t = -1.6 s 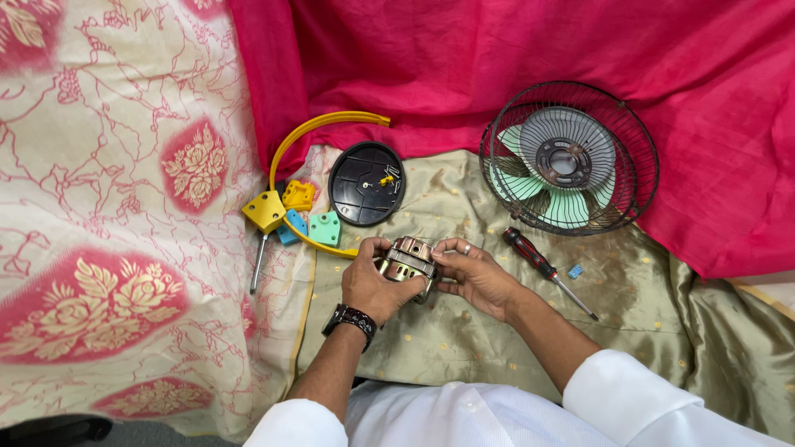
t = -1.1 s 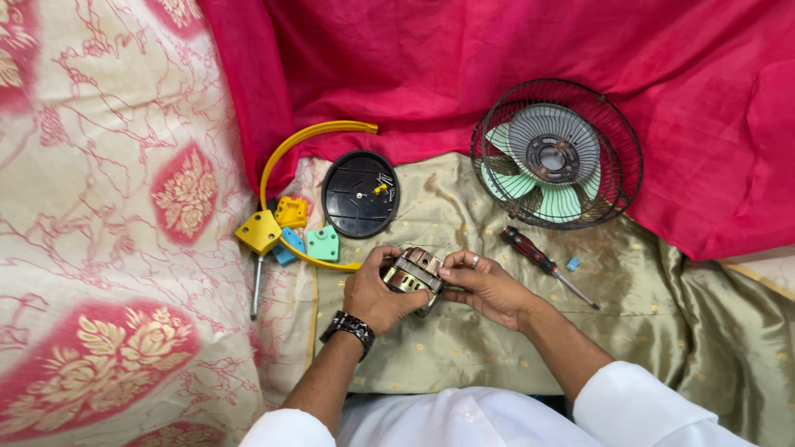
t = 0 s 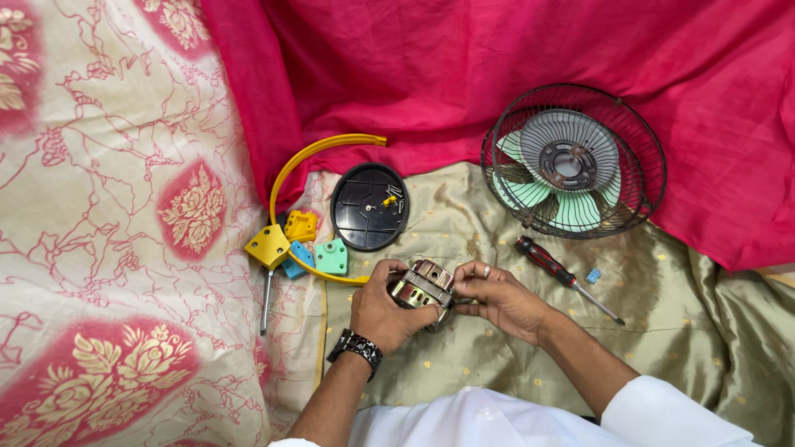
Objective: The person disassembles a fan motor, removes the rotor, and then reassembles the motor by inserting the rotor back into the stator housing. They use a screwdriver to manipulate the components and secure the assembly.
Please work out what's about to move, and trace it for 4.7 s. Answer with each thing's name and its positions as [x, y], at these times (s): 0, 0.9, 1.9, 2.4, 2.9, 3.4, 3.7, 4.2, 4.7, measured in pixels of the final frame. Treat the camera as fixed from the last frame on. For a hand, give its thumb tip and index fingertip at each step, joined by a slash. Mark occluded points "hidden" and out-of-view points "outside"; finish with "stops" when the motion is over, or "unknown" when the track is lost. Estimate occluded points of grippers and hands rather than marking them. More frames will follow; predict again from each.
right hand: [460, 285]/[460, 280] [455, 284]/[456, 284] [454, 285]/[444, 284] stops

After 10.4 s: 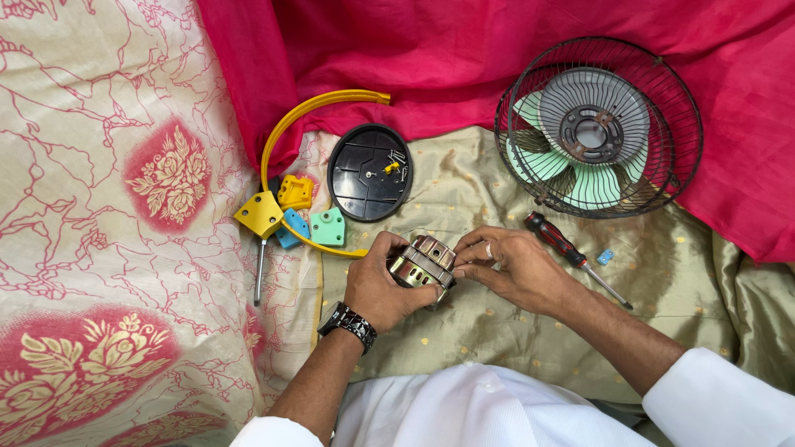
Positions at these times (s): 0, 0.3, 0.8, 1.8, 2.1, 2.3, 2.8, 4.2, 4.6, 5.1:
metal fan motor: [424, 264] [424, 265] [425, 265] [438, 264] [436, 260] [432, 257] [438, 249] [429, 251] stops
left hand: [440, 293]/[406, 249] [439, 293]/[406, 250] [440, 293]/[405, 248] [455, 298]/[411, 229] [443, 296]/[424, 228] [435, 299]/[428, 224] [443, 287]/[430, 272] [433, 285]/[427, 278] stops
right hand: [460, 275]/[454, 265] [461, 277]/[455, 269] [460, 277]/[461, 273] [469, 275]/[465, 263] [473, 270]/[467, 258] [476, 272]/[469, 262] [463, 281]/[460, 265] [461, 280]/[447, 236] stops

